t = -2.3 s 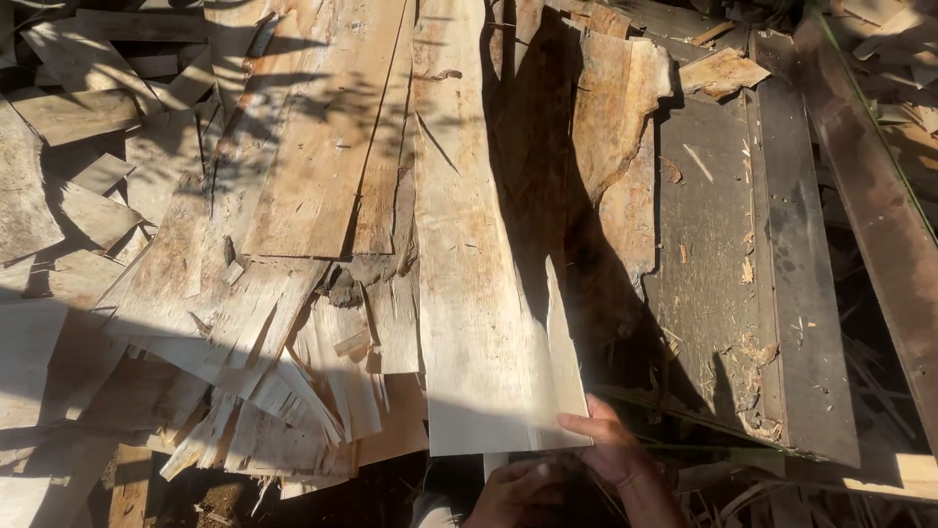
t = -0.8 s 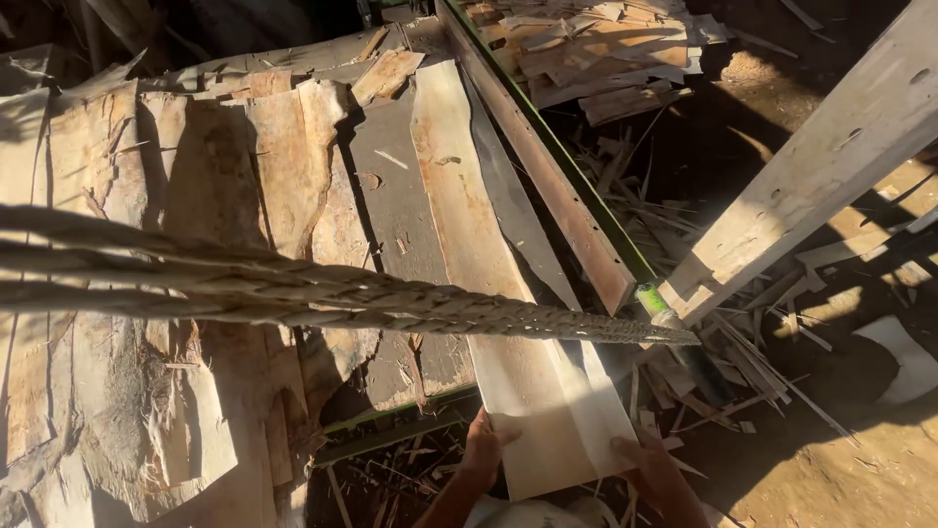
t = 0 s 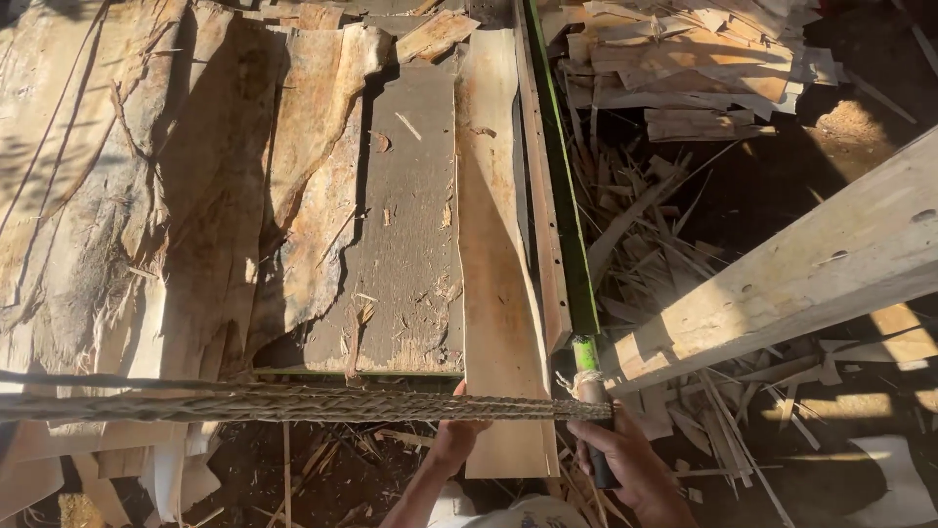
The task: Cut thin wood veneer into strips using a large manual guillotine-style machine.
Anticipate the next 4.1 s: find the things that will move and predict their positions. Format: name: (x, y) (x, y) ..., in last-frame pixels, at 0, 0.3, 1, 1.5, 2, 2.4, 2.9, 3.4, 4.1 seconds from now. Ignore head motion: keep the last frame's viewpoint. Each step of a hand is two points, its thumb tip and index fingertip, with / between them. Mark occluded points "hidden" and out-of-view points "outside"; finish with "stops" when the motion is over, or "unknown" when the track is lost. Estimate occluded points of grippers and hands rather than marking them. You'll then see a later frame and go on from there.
pale veneer strip: (495, 249) (495, 246) (500, 240) (508, 209) (508, 227) (495, 231) (466, 221) (466, 199) (484, 232)
green guillotine blade lever: (554, 198) (552, 185) (528, 205) (530, 204) (531, 223) (521, 233) (538, 215) (546, 203) (551, 209)
left hand: (488, 411)/(483, 389) (465, 414)/(470, 384) (495, 408)/(489, 373) (497, 335)/(490, 304) (494, 337)/(488, 301) (484, 337)/(476, 302) (453, 372)/(420, 336) (459, 365)/(454, 346) (468, 395)/(449, 359)
right hand: (579, 420)/(581, 404) (587, 418)/(590, 405) (562, 447)/(568, 424) (567, 441)/(575, 429) (560, 455)/(573, 444) (561, 460)/(574, 443) (582, 456)/(595, 431) (576, 450)/(599, 433) (582, 446)/(605, 425)

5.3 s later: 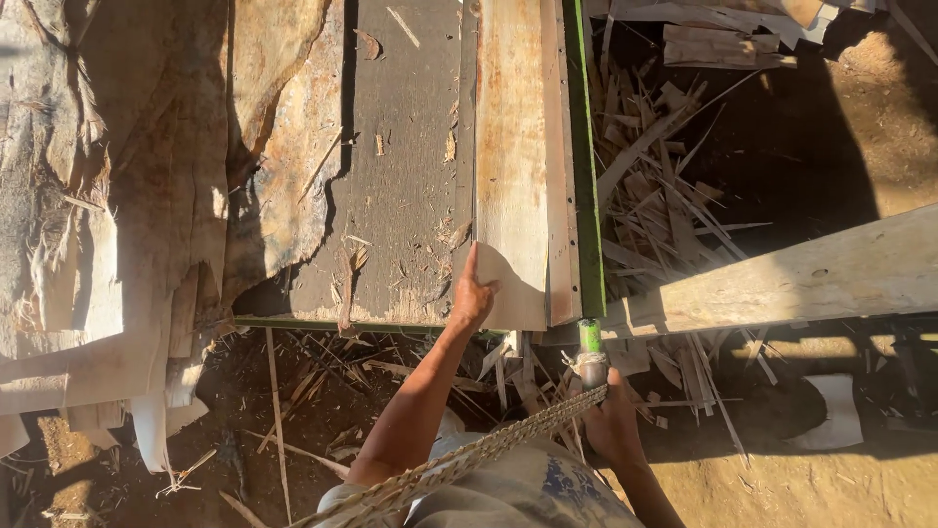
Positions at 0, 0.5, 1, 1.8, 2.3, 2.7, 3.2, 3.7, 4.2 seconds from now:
pale veneer strip: (513, 154) (531, 180) (473, 206) (277, 201) outside outside hidden hidden hidden
green guillotine blade lever: (573, 161) (584, 184) (554, 175) (510, 142) (510, 142) hidden hidden hidden hidden
left hand: (498, 282)/(473, 242) (493, 299)/(484, 244) (453, 353)/(445, 328) (373, 419)/(353, 382) outside outside outside outside outside
right hand: (579, 389)/(593, 375) (552, 401)/(569, 393) (567, 412)/(578, 401) (528, 421)/(518, 404) (465, 378)/(460, 371) (398, 377)/(403, 362) (350, 382)/(352, 365) (334, 381)/(339, 366) (158, 394)/(171, 369)

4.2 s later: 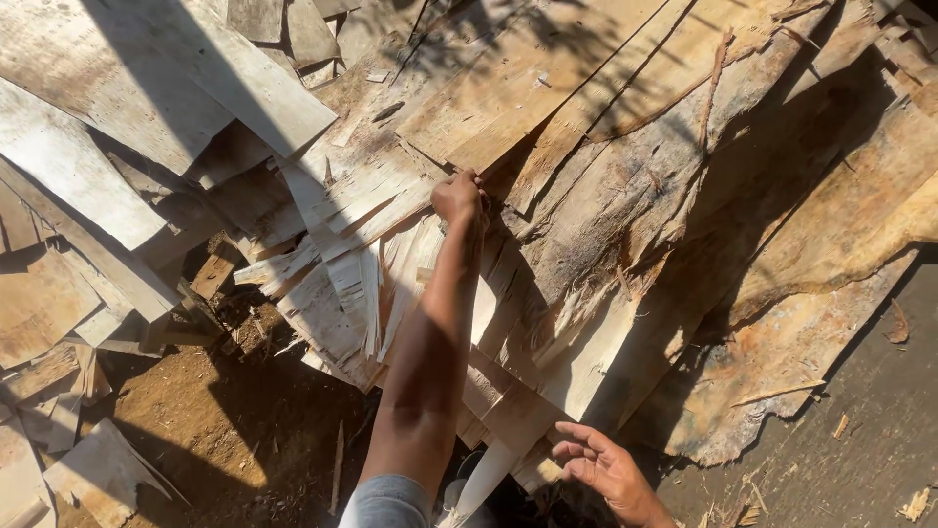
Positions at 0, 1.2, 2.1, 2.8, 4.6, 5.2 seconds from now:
wide orange-tan veneer sheet: (542, 70) (514, 43) outside outside (742, 450) (757, 487)
left hand: (470, 170)/(473, 180) (448, 154)/(411, 142) (470, 98)/(469, 102) (489, 124)/(492, 130) unknown
right hand: (575, 461)/(564, 428) (523, 178)/(536, 177) (532, 136)/(546, 134) (589, 210)/(630, 215) outside outside

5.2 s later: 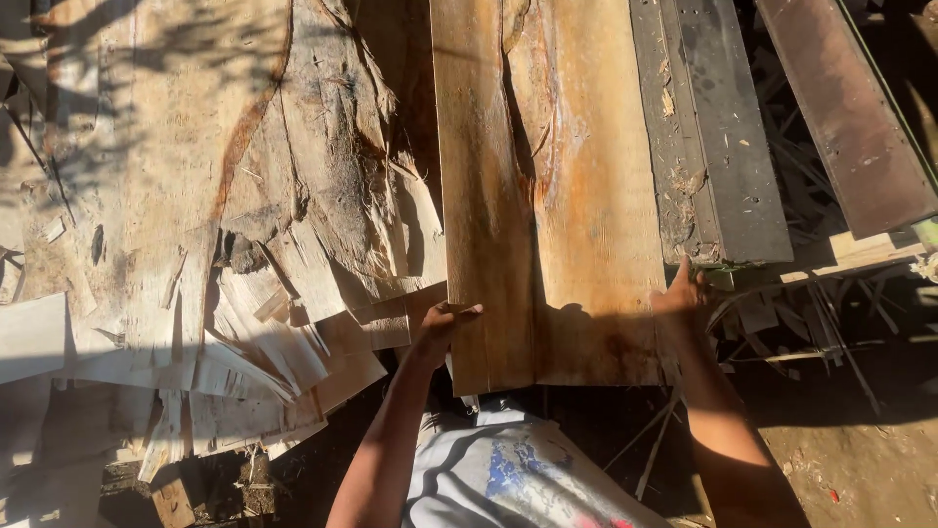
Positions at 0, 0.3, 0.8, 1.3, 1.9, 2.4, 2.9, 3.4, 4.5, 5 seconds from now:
wide orange-tan veneer sheet: (572, 183) (573, 180) (576, 185) (605, 195) (614, 194) (597, 161) (592, 150) (635, 129) (671, 179) (722, 159)
tan veneer piece with ragged edge: hidden hidden hidden (491, 186) (437, 215) (367, 206) (344, 161) (408, 169) stops
left hand: (476, 306)/(474, 309) (478, 292)/(482, 289) (479, 279)/(488, 273) (481, 297)/(492, 285) (424, 303)/(425, 287) (373, 317)/(366, 322) (373, 357)/(339, 325) (552, 346)/(547, 335) (670, 359)/(663, 343) (728, 363)/(715, 353)
right hand: (643, 294)/(682, 256) (547, 245)/(552, 208) (550, 242)/(545, 220) (559, 248)/(537, 215) (547, 250)/(545, 207) (544, 288)/(559, 249) (551, 380)/(567, 347) (672, 347)/(672, 329) (754, 395)/(726, 392) (930, 302)/(870, 303)

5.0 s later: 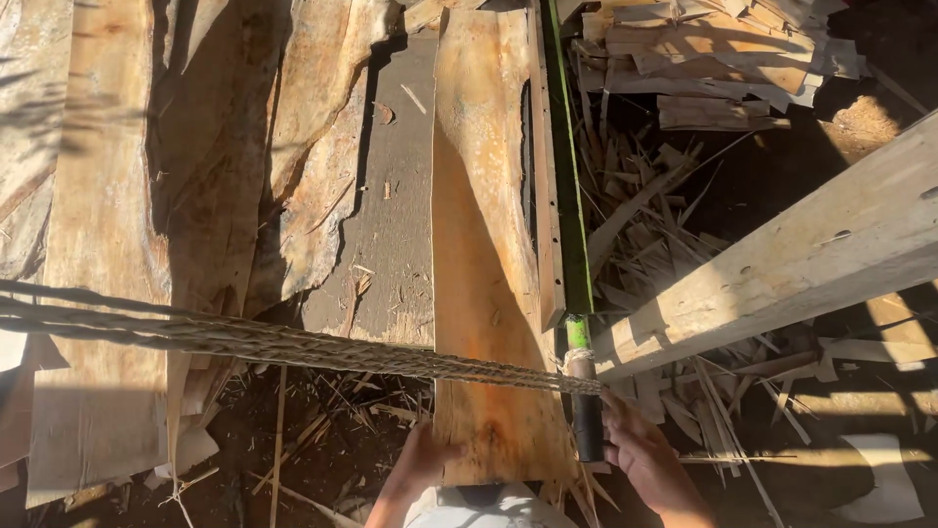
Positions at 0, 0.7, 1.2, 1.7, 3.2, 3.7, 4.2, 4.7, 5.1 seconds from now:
green guillotine blade lever: (557, 169) (561, 172) (555, 165) (548, 163) (543, 184) (543, 196) (555, 218) (552, 195) (554, 192)
wide orange-tan veneer sheet: (488, 242) (488, 241) (486, 239) (498, 241) (474, 230) (485, 236) (496, 244) (501, 201) (498, 197)
left hand: (463, 452)/(463, 439) (461, 445)/(458, 411) (463, 501)/(469, 478) (467, 516)/(470, 498) (438, 386)/(441, 370) (446, 395)/(452, 378) (457, 400)/(463, 384) (476, 326)/(478, 314) (476, 306)/(472, 295)
right hand: (621, 409)/(595, 403) (585, 399)/(585, 375) (579, 401)/(581, 385) (572, 401)/(573, 383) (569, 417)/(580, 389) (567, 431)/(577, 404) (563, 441)/(577, 418) (568, 411)/(591, 397) (568, 399)/(593, 378)

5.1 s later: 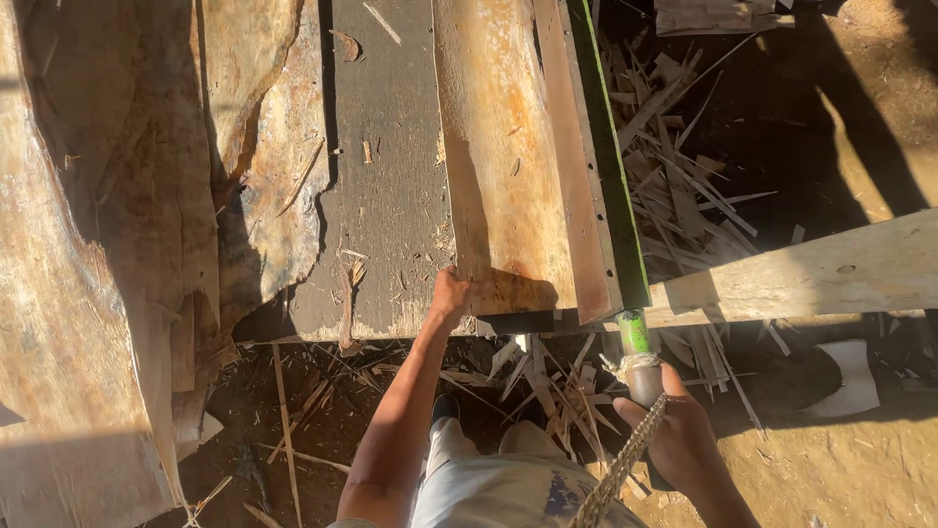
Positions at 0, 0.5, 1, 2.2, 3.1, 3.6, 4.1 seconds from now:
green guillotine blade lever: (591, 154) (551, 144) (567, 159) (599, 123) (614, 119) (586, 121) (584, 155)
wide orange-tan veneer sheet: (501, 147) (478, 134) (459, 154) (477, 175) (491, 144) (457, 142) (426, 215)
left hand: (484, 280)/(475, 264) (456, 286)/(456, 267) (422, 320)/(427, 314) (532, 378)/(498, 340) (490, 352)/(489, 326) (442, 388)/(439, 382) (433, 435)/(422, 422)
right hand: (614, 400)/(636, 370) (572, 387)/(589, 375) (591, 383)/(606, 377) (617, 385)/(629, 385) (627, 370)/(637, 365) (598, 365)/(615, 359) (604, 382)/(611, 376)

